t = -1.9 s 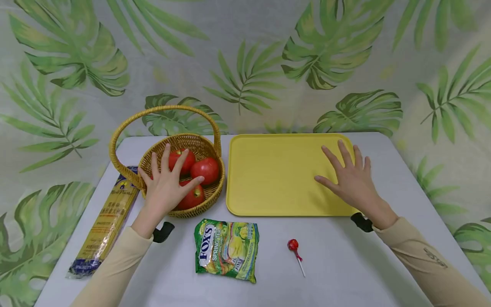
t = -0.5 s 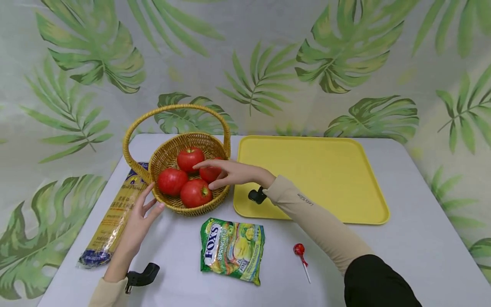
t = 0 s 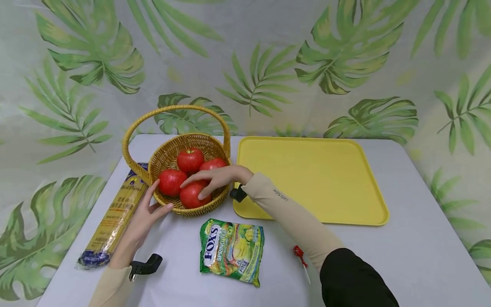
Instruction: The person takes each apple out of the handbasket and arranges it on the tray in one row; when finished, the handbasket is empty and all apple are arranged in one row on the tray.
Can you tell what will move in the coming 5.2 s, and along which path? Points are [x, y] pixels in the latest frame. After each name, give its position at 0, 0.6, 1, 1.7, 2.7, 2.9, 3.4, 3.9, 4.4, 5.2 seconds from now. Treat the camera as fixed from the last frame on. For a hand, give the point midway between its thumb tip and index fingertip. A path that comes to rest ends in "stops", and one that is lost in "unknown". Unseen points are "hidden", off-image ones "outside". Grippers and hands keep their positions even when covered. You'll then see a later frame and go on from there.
red apple: [195, 194] [194, 194] [201, 179] [250, 164] [257, 168] stops
red apple: [214, 169] [214, 169] [214, 169] [214, 169] [214, 169] [214, 169] [214, 169] [211, 180] [210, 182] [235, 161]
right hand: [195, 192] [193, 191] [204, 169] [252, 154] [263, 157] [264, 155] [230, 160] [209, 178] [209, 183] [235, 161]

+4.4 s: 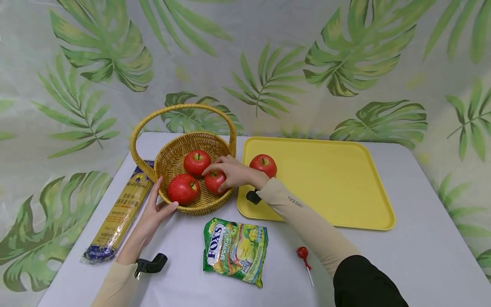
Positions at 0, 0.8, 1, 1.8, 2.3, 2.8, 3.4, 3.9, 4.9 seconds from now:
red apple: [217, 181] [243, 161] [261, 159] [300, 168] stops
right hand: [214, 182] [240, 161] [257, 157] [297, 166] [296, 169] [295, 166] [246, 163] [203, 173] [184, 185]

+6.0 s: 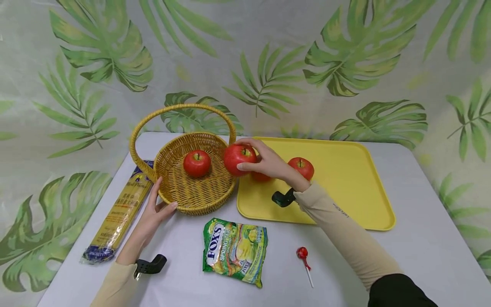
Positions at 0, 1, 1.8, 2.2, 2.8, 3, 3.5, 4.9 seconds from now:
red apple: [240, 159] [324, 156] [334, 174] stops
right hand: [240, 155] [323, 151] [332, 170] [334, 170] [310, 154] [284, 156] [227, 156] [200, 154]

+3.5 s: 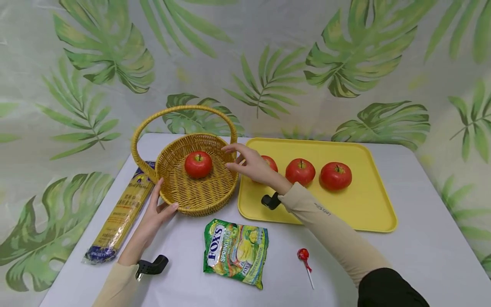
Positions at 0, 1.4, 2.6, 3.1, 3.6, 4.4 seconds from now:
red apple: [198, 165] [198, 165] [200, 161] [232, 164] [284, 160] [359, 164]
right hand: [228, 157] [201, 155] [204, 153] [235, 156] [287, 152] [364, 155]

